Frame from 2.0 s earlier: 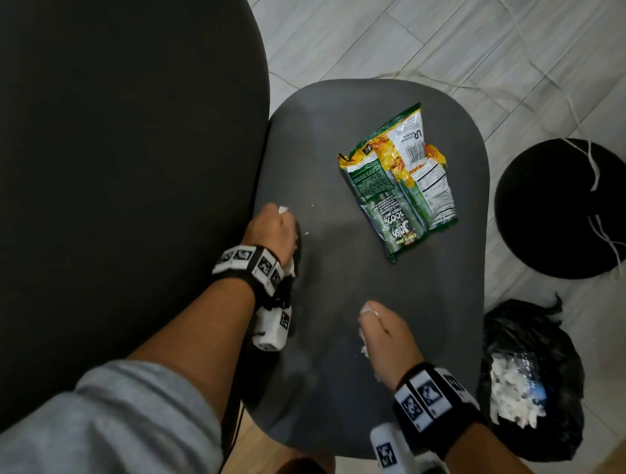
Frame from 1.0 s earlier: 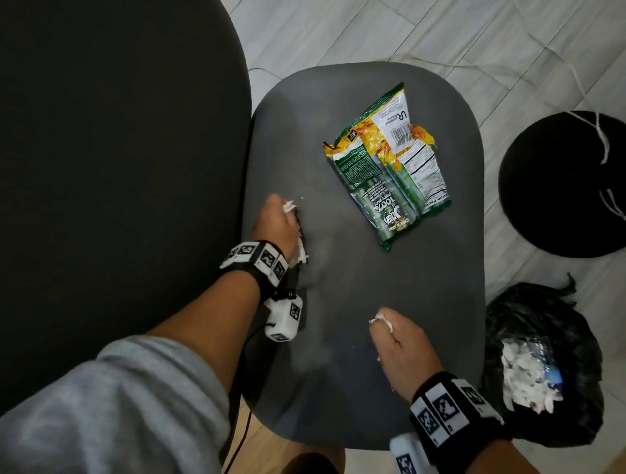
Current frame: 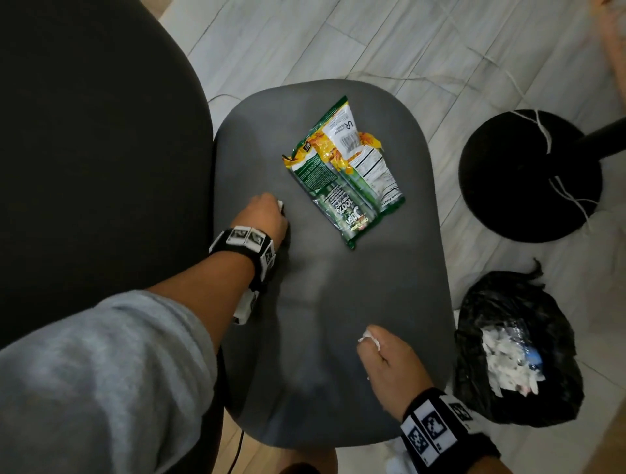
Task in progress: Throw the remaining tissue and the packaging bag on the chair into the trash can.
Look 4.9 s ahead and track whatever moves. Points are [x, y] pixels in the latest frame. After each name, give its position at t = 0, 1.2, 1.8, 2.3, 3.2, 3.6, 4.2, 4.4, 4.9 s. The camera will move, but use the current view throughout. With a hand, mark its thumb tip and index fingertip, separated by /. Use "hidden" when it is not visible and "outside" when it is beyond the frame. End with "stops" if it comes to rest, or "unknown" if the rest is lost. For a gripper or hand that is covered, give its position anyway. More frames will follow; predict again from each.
crumpled white tissue: [282, 207] [507, 464] [526, 399] hidden hidden hidden hidden hidden hidden
crumpled white tissue: [369, 341] [569, 413] hidden hidden hidden hidden hidden hidden hidden
green and yellow snack bag: [343, 173] [343, 173] [343, 173] [343, 173] [343, 173] [343, 173] [436, 202] [438, 286] outside
left hand: [279, 212]/[272, 214] [513, 441]/[517, 449] [534, 402]/[520, 378] [538, 407]/[525, 394] [335, 405]/[331, 399] [298, 299]/[297, 307] [310, 285]/[310, 289] [412, 328]/[386, 245] outside
right hand: [362, 339]/[375, 358] [565, 415]/[550, 416] outside outside [429, 393]/[437, 364] [323, 198]/[386, 141] [425, 223]/[431, 225] [440, 307]/[443, 296] outside

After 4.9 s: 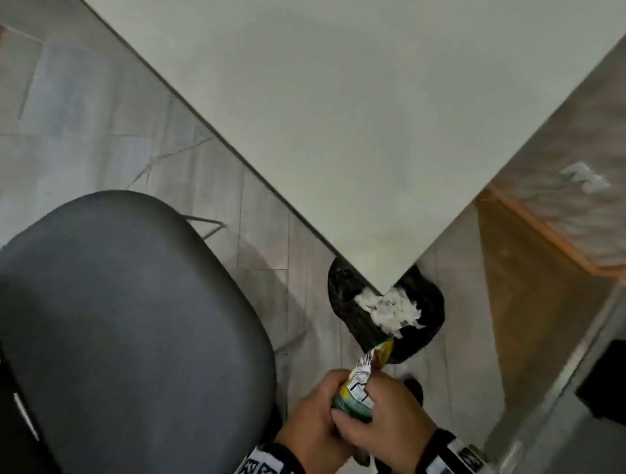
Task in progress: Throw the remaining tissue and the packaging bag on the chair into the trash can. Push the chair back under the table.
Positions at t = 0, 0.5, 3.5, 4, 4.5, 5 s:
green and yellow snack bag: [360, 386] [404, 335] [382, 315] stops
left hand: [363, 430]/[362, 379] [420, 349]/[416, 344] unknown
right hand: [329, 418]/[327, 399] [497, 392]/[499, 369] unknown

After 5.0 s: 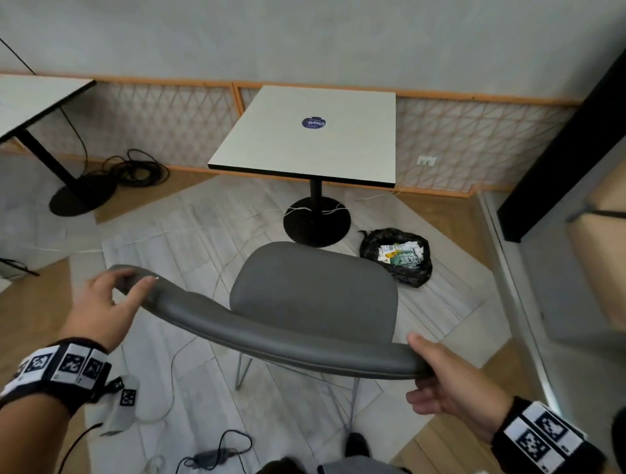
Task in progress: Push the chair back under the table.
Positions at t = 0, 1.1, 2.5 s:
gray padded chair: [298, 318] [297, 306] [301, 232]
left hand: [152, 277]/[141, 274] [155, 248]/[141, 242] [201, 147]/[188, 161]
right hand: [410, 336]/[409, 356] [383, 297]/[389, 311] [365, 165]/[374, 179]

